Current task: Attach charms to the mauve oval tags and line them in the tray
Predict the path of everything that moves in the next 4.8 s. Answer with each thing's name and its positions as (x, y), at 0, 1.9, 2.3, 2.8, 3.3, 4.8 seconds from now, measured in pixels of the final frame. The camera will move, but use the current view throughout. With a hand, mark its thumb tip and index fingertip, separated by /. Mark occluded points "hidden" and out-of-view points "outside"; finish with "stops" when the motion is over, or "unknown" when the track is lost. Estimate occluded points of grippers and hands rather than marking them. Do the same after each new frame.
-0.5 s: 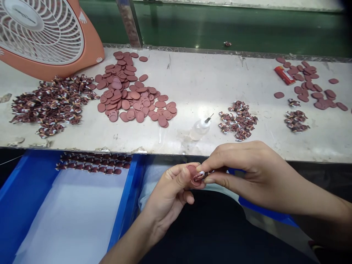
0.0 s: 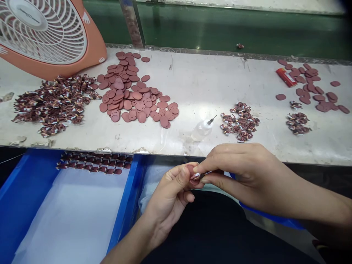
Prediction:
mauve oval tag: (192, 175) (140, 150) (150, 176) (148, 184) (132, 172) (114, 173)
brown and white figure charm: (197, 176) (138, 151) (155, 179) (152, 190) (128, 182) hidden
brown and white figure charm: (240, 46) (251, 82) hidden hidden hidden hidden
left hand: (191, 166)/(194, 173) (137, 144)/(140, 142) (139, 172)/(161, 165) (137, 177)/(163, 170) (135, 182)/(136, 184) (112, 168)/(107, 164)
right hand: (205, 174)/(194, 175) (251, 70)/(252, 73) (200, 185)/(190, 179) (156, 191)/(145, 191) (140, 182)/(133, 181) (204, 153)/(207, 143)

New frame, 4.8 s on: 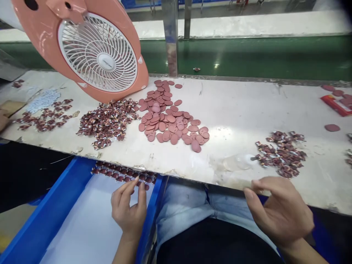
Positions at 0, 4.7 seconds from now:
left hand: (143, 182)/(139, 177) (217, 202)/(218, 187)

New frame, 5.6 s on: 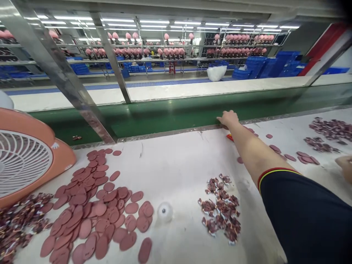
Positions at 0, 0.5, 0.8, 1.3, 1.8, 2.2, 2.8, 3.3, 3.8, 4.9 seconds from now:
brown and white figure charm: hidden hidden hidden (210, 218) hidden outside outside outside hidden hidden

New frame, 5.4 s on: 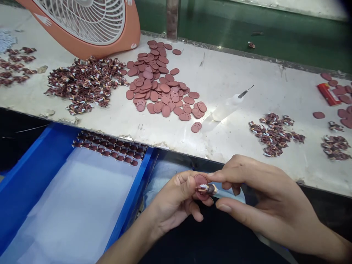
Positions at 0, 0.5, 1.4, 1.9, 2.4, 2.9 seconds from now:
mauve oval tag: (201, 186) (200, 176) (127, 170) (137, 169) hidden hidden
brown and white figure charm: (207, 189) (206, 182) (121, 173) (132, 168) hidden hidden
mauve oval tag: (196, 127) (196, 127) (196, 127) (196, 127) (196, 127) (201, 159)
translucent needle-tip glue bottle: (227, 109) (227, 109) (227, 109) (227, 109) (227, 109) (244, 134)
left hand: (195, 177)/(210, 187) (180, 171)/(204, 168) (127, 168)/(126, 170) (139, 167)/(138, 169) (150, 155)/(146, 148) (192, 164)/(203, 166)
right hand: (218, 197)/(208, 183) (211, 186)/(207, 179) (195, 185)/(190, 188) (195, 175)/(192, 176) (236, 130)/(259, 105) (229, 137)/(230, 130)

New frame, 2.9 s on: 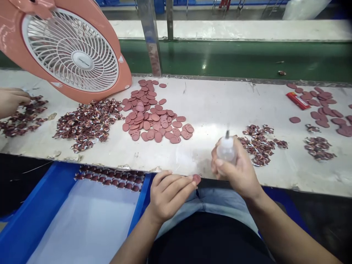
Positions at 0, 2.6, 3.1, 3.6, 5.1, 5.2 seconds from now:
mauve oval tag: (196, 179) (188, 205) (188, 205) (189, 205) hidden (186, 196)
translucent needle-tip glue bottle: (226, 153) hidden hidden (260, 209) (206, 152) (206, 152)
left hand: (188, 185)/(197, 187) (185, 214)/(189, 192) stops

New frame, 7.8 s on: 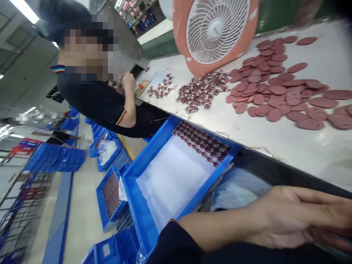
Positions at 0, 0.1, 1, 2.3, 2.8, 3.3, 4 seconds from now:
mauve oval tag: hidden hidden outside hidden (274, 142) (275, 165) (276, 172)
brown and white figure charm: hidden hidden outside hidden (280, 143) (281, 169) (285, 181)

